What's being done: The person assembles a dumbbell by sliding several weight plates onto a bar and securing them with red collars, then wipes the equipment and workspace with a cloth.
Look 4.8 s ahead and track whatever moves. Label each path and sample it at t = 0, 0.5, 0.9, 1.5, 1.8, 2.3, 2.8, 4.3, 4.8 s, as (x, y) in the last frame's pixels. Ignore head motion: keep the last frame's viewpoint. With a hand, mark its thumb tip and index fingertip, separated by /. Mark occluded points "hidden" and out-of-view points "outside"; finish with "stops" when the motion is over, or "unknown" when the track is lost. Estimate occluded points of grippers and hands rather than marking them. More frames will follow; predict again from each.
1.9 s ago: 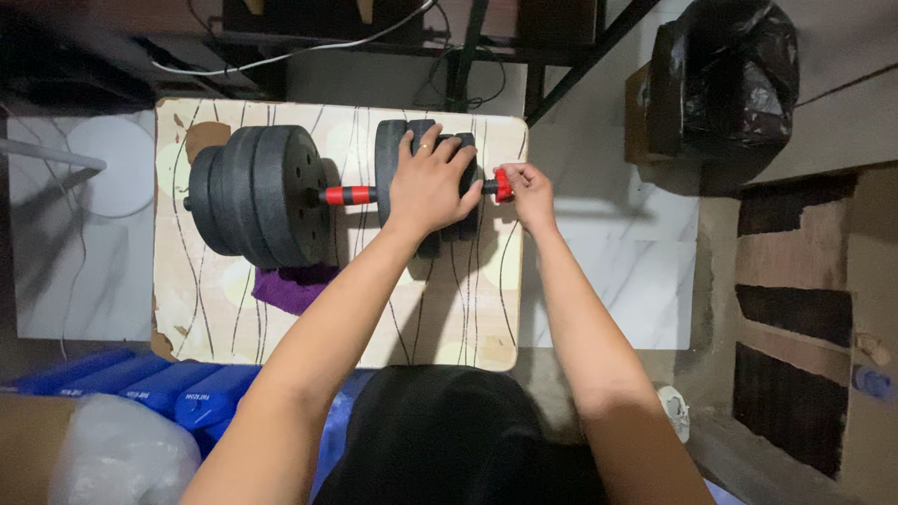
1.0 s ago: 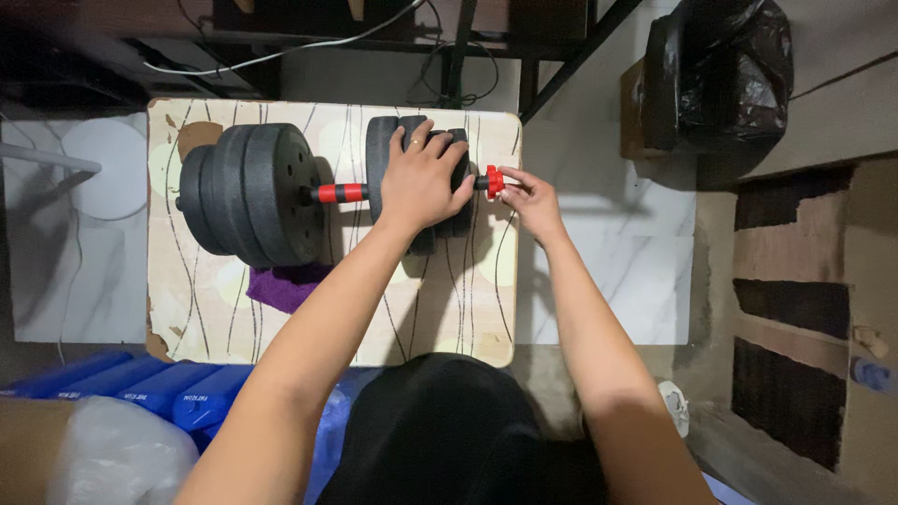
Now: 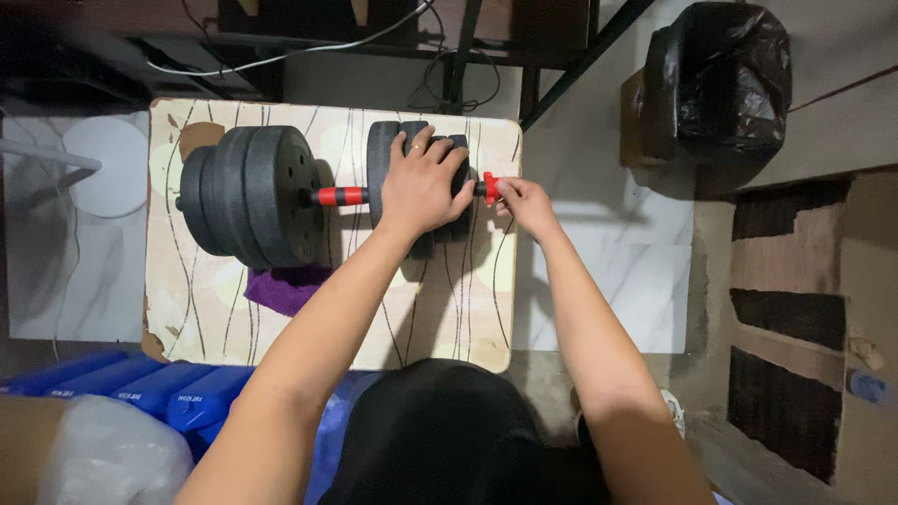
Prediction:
left hand: (469, 183)/(462, 151) (468, 184)/(460, 152) (468, 184)/(459, 151) (460, 178)/(449, 151) (460, 177)/(449, 150) (458, 178)/(447, 151) (452, 181)/(442, 152) (407, 223)/(401, 151) (398, 194)/(415, 150)
right hand: (499, 184)/(492, 185) (500, 198)/(492, 175) (501, 178)/(492, 178) (500, 171)/(495, 184) (498, 192)/(494, 167) (495, 170)/(490, 174) (490, 174)/(485, 181) (486, 181)/(483, 167) (493, 163)/(491, 191)

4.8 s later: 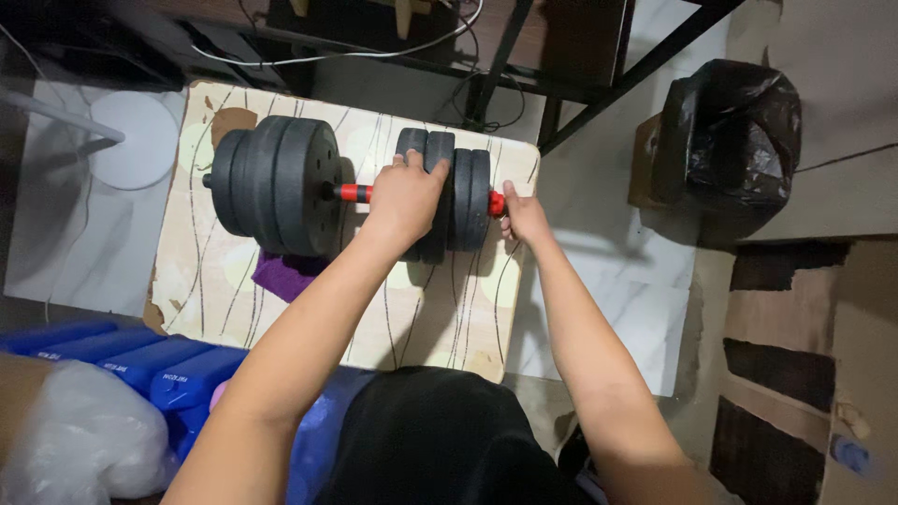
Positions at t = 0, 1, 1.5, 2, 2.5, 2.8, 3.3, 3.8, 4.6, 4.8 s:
left hand: (417, 200)/(439, 161) (442, 210)/(437, 157) (427, 241)/(438, 154) (430, 240)/(442, 155) (432, 241)/(443, 154) (434, 242)/(443, 155) (433, 241)/(445, 156) (434, 243)/(444, 157) (433, 240)/(439, 159) (429, 236)/(435, 158)
right hand: (508, 188)/(503, 214) (492, 218)/(495, 193) (483, 206)/(486, 187) (486, 216)/(491, 188) (490, 214)/(490, 188) (490, 189)/(488, 197) (491, 186)/(486, 200) (495, 205)/(490, 184) (492, 188)/(492, 188) (489, 184)/(487, 194)

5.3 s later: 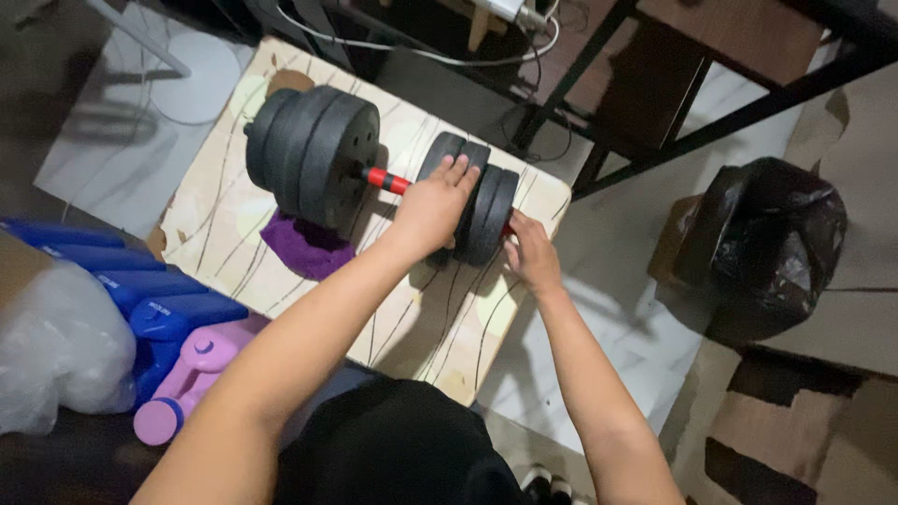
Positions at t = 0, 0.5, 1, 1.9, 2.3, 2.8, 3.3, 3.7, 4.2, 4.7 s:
red dumbbell collar: (508, 229) (513, 228) (508, 232) (512, 222) (515, 224) (520, 232) (527, 232) (528, 231) (522, 220) (513, 216)
left hand: (443, 241)/(471, 171) (446, 238)/(473, 165) (452, 218)/(469, 151) (467, 226)/(489, 161) (465, 228)/(487, 164) (489, 227)/(494, 157) (504, 207)/(504, 141) (500, 208)/(500, 145) (493, 208)/(497, 145) (485, 211)/(487, 151)
right hand: (508, 247)/(511, 218) (511, 243)/(514, 212) (511, 234)/(513, 209) (520, 210)/(513, 218) (517, 208)/(511, 226) (520, 239)/(524, 216) (514, 218)/(529, 202) (519, 218)/(527, 203) (520, 219)/(523, 198) (510, 220)/(515, 197)

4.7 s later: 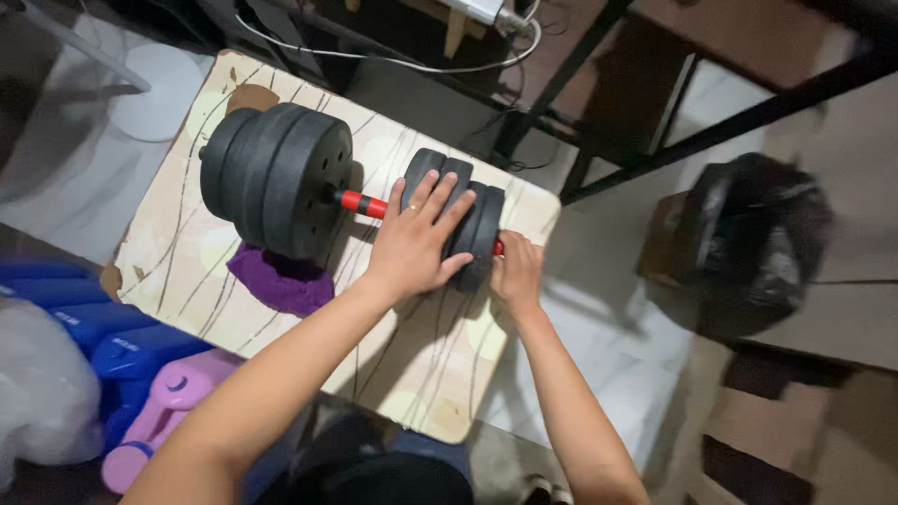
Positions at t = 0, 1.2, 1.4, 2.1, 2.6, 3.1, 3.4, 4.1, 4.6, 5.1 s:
red dumbbell collar: (498, 247) hidden hidden (594, 217) (594, 217) (594, 217) (594, 217) (594, 217) (594, 217) hidden
purple cloth: (281, 279) (311, 314) (363, 325) (677, 351) (567, 350) outside (449, 375) (440, 307) (422, 308) (377, 278)
left hand: (466, 261)/(465, 194) (290, 306)/(292, 282) (318, 308)/(318, 288) (723, 300)/(722, 296) (639, 304)/(642, 303) (852, 416)/outside (471, 333)/(475, 331) (403, 282)/(416, 272) (381, 345)/(382, 333) (307, 264)/(317, 255)
right hand: (495, 256)/(499, 231) (300, 317)/(329, 290) (366, 334)/(381, 322) (782, 454)/(791, 431) (584, 402)/(594, 380) outside (538, 416)/(526, 406) (504, 336)/(498, 316) (410, 337)/(422, 311) (414, 302)/(415, 289)

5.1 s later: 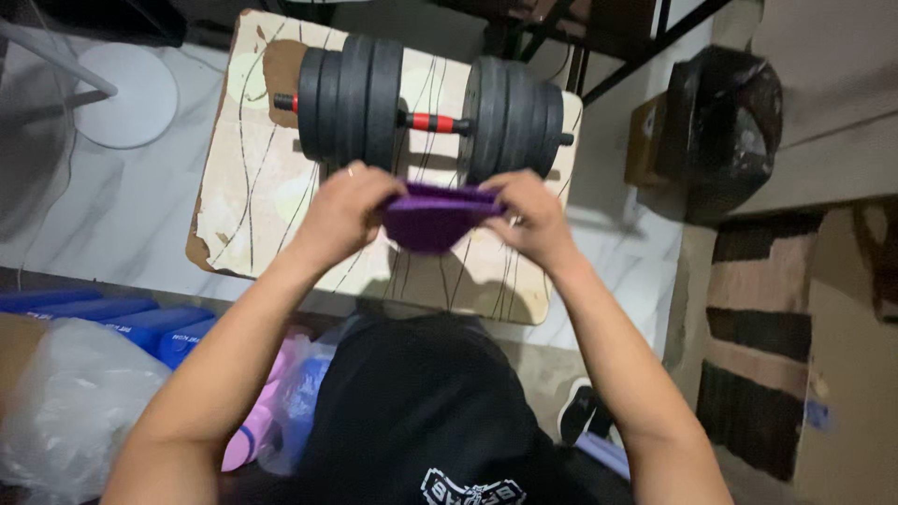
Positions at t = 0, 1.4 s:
purple cloth: (438, 216) (429, 236)
left hand: (389, 208)/(401, 194) (423, 264)/(420, 218)
right hand: (488, 221)/(493, 206) (435, 262)/(441, 223)

